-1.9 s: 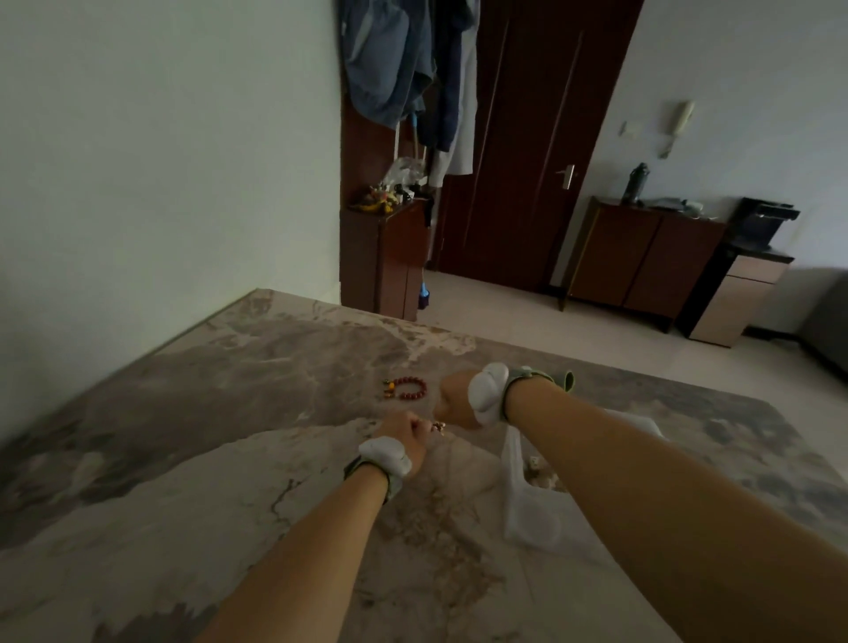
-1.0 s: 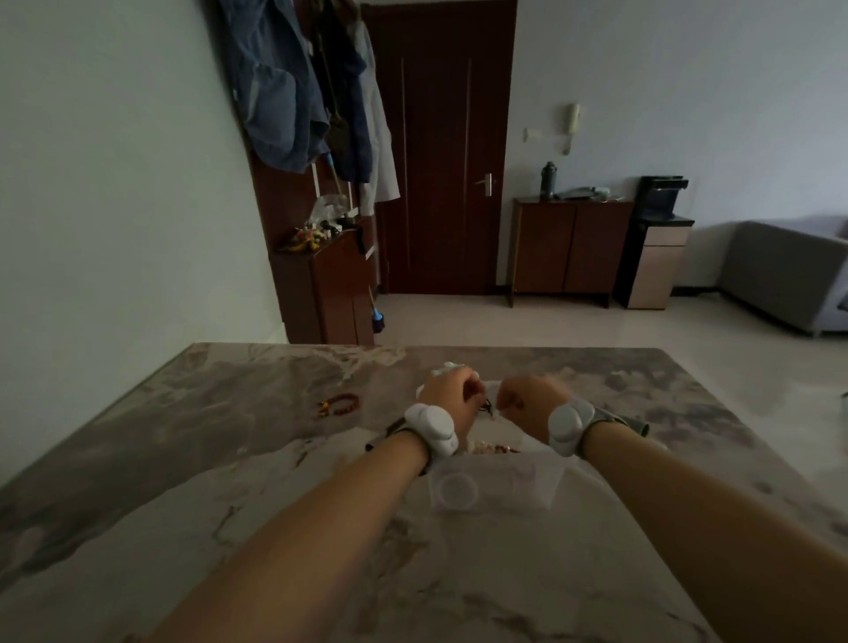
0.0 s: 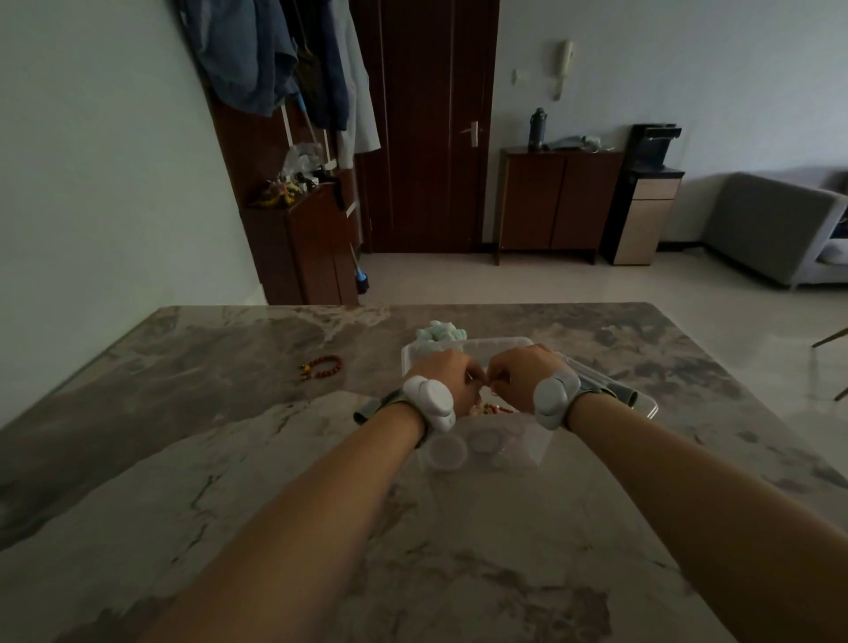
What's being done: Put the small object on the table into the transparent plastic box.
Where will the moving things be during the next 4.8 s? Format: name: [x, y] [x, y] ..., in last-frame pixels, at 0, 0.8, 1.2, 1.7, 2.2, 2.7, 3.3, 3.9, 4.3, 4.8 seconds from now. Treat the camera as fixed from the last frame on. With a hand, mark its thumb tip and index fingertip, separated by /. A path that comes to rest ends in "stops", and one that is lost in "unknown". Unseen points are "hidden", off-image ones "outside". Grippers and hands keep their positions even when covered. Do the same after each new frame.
black hair tie with beads: [482, 386] [481, 385] [480, 392] [482, 394] [482, 385] hidden hidden [486, 460] stops
mint green scrunchie: [441, 335] [441, 335] [441, 335] [441, 335] [441, 335] [441, 335] [441, 335] [441, 335] [422, 340] [418, 334]
left hand: [478, 377]/[486, 383] [473, 376]/[480, 383] [474, 375]/[480, 384] [475, 373]/[481, 381] [475, 370]/[481, 375] [477, 401]/[486, 403] [433, 343]/[446, 347] [335, 368]/[342, 374] [325, 371]/[323, 370] [331, 354]/[332, 360]
right hand: [494, 373]/[487, 379] [490, 375]/[484, 377] [478, 382]/[482, 381] [482, 379]/[487, 379] [488, 373]/[494, 374] [491, 409]/[509, 415] [472, 355]/[480, 374] [433, 344]/[442, 349] [433, 355]/[435, 350] [428, 334]/[434, 333]

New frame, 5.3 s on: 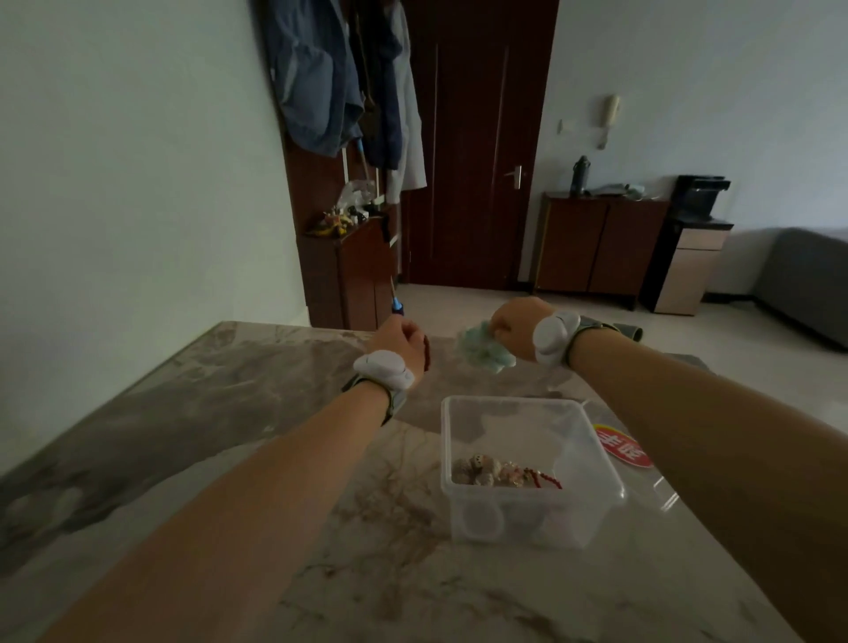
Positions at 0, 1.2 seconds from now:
red-brown bead bracelet: [425, 353] [535, 473]
mint green scrunchie: [485, 347] [555, 428]
left hand: [415, 330]/[418, 333] [537, 434]/[531, 448]
right hand: [502, 327]/[501, 340] [549, 405]/[554, 402]

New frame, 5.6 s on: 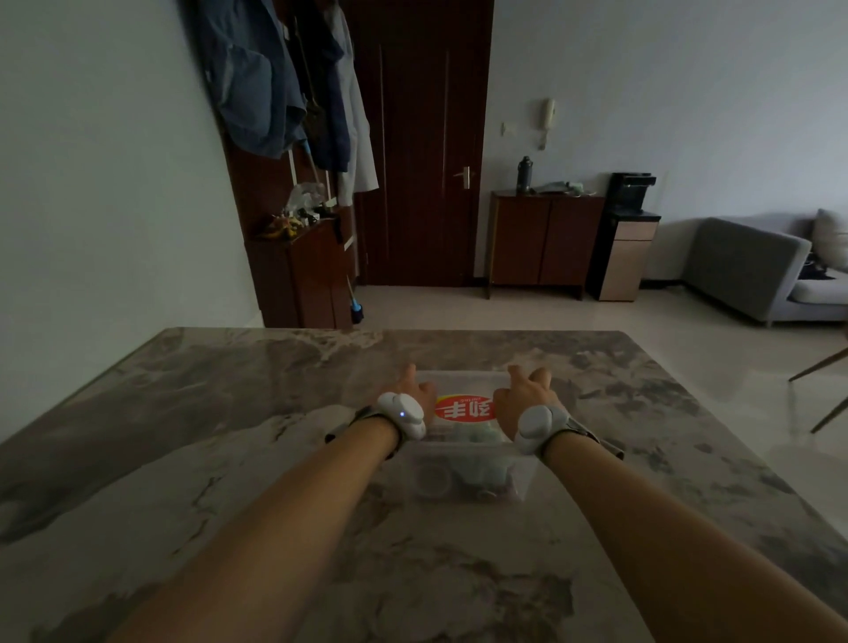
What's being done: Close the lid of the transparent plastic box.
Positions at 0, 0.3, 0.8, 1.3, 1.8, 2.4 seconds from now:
clear lid with red label: [465, 407] [465, 408] [466, 406] [464, 399] [464, 388] [467, 333]
transparent plastic box: [466, 453] [466, 453] [466, 453] [467, 445] [467, 431] [468, 363]
left hand: [423, 380]/[410, 368] [427, 381]/[416, 383] [431, 379]/[416, 378] [412, 366]/[407, 368] [414, 352]/[409, 361] [427, 302]/[421, 315]
right hand: [501, 389]/[509, 379] [500, 387]/[509, 372] [500, 394]/[508, 377] [497, 375]/[510, 369] [496, 364]/[507, 361] [493, 310]/[505, 306]

